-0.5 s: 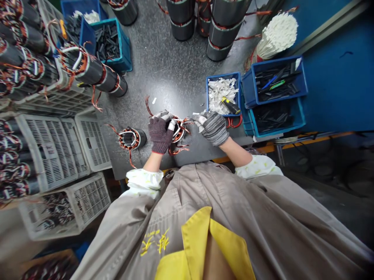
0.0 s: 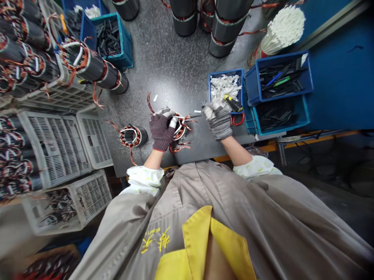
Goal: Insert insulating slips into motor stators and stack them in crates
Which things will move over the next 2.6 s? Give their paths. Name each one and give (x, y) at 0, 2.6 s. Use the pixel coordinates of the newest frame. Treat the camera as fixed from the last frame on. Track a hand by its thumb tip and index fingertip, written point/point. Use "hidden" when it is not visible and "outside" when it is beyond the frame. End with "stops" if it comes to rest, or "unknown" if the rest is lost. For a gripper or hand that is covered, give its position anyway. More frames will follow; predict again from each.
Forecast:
black insulating sleeve: (196, 117) (183, 111)
left hand: (173, 119)/(172, 114) (170, 129)/(169, 130)
right hand: (198, 108)/(194, 108) (176, 137)/(174, 127)

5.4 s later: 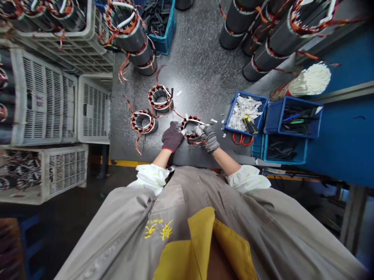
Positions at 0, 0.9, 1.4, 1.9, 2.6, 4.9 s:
copper-wound motor stator: (192, 130) (193, 131) (194, 131) (154, 142) (126, 129) (123, 127)
stack of three motor stators: (280, 39) (280, 39) (280, 39) (280, 39) (280, 39) (198, 114)
left hand: (185, 130)/(177, 126) (184, 131)/(179, 128) (194, 125)/(193, 120) (147, 136)/(140, 123) (121, 122)/(124, 111) (190, 127)/(193, 122)
right hand: (194, 123)/(195, 132) (208, 97)/(209, 108) unknown

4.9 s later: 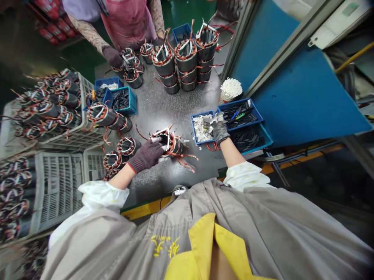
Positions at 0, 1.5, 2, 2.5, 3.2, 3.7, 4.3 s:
left hand: (164, 157)/(167, 152) (154, 151)/(154, 153) (150, 162)/(151, 154) (161, 139)/(164, 133) (167, 140)/(166, 136) stops

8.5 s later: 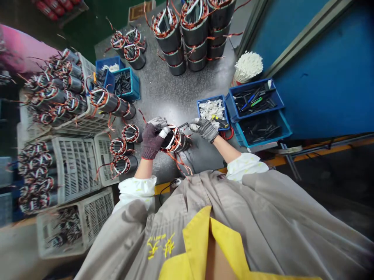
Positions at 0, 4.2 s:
left hand: (166, 128)/(164, 125) (178, 135)/(173, 133)
right hand: (187, 126)/(188, 127) (149, 124)/(153, 124)

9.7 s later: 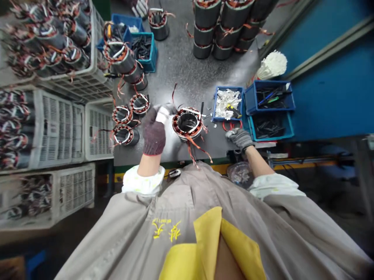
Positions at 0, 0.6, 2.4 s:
stack of three motor stators: (188, 124) (188, 124) (181, 130)
left hand: (169, 107)/(173, 112) (186, 126)/(186, 125) (165, 129)/(167, 125)

